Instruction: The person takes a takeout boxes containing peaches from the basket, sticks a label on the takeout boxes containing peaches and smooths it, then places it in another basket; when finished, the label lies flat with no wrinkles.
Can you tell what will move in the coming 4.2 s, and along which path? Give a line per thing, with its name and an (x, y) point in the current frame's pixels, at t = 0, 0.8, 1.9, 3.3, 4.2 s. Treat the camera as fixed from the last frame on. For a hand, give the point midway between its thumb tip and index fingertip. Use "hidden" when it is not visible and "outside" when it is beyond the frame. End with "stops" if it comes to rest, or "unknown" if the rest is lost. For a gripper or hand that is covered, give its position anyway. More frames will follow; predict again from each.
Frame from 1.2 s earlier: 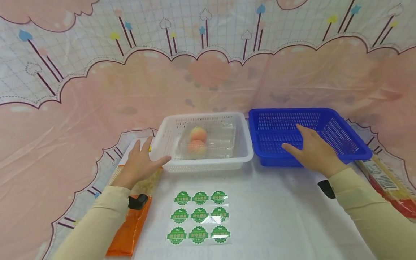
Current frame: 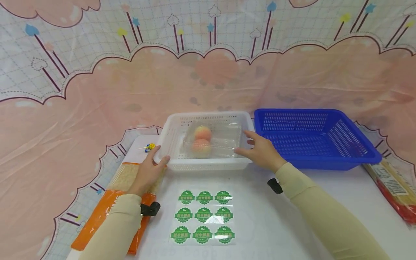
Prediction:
clear takeout box of peaches: (213, 139) (212, 139) (203, 139) (207, 134) (224, 127)
right hand: (235, 140) (228, 135) (221, 137) (224, 130) (247, 126)

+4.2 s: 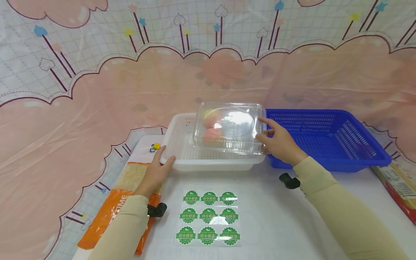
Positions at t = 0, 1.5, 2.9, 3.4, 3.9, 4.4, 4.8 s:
clear takeout box of peaches: (229, 128) (276, 166) (294, 204) (299, 203) (300, 201) stops
right hand: (253, 127) (311, 168) (325, 200) (327, 198) (329, 196) (331, 195) (333, 194)

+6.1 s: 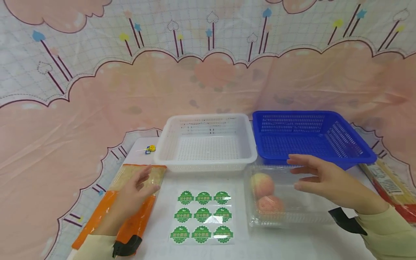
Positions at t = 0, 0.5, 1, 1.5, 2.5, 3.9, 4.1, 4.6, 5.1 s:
left hand: (152, 173) (159, 188) (169, 197) (176, 197) (175, 194) (177, 194) (175, 192) stops
right hand: (287, 170) (239, 180) (204, 191) (189, 197) (187, 202) (188, 203) unknown

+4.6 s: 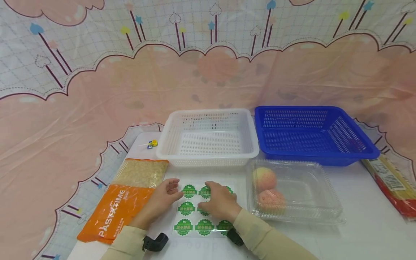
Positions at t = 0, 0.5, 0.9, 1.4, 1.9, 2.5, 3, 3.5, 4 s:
sheet of green labels: (205, 209) (201, 210) (198, 208) (195, 206) (195, 202) (195, 201) (196, 202) (200, 205) (203, 206)
round green label sticker: (188, 191) (185, 192) (183, 191) (181, 189) (179, 185) (176, 180) (178, 182) (185, 184) (188, 184)
left hand: (177, 187) (177, 187) (176, 187) (174, 185) (173, 180) (171, 177) (175, 179) (182, 182) (185, 181)
right hand: (198, 194) (202, 190) (206, 181) (209, 177) (210, 175) (210, 177) (208, 177) (191, 184) (188, 187)

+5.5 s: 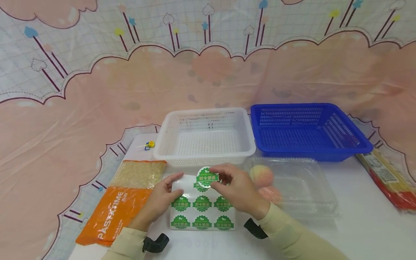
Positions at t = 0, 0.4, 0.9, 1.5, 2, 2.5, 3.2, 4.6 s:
round green label sticker: (207, 178) (225, 177) (253, 173) (274, 169) (287, 171) (290, 178) stops
right hand: (206, 178) (223, 178) (248, 172) (271, 169) (283, 169) (286, 176) (284, 176) (283, 175)

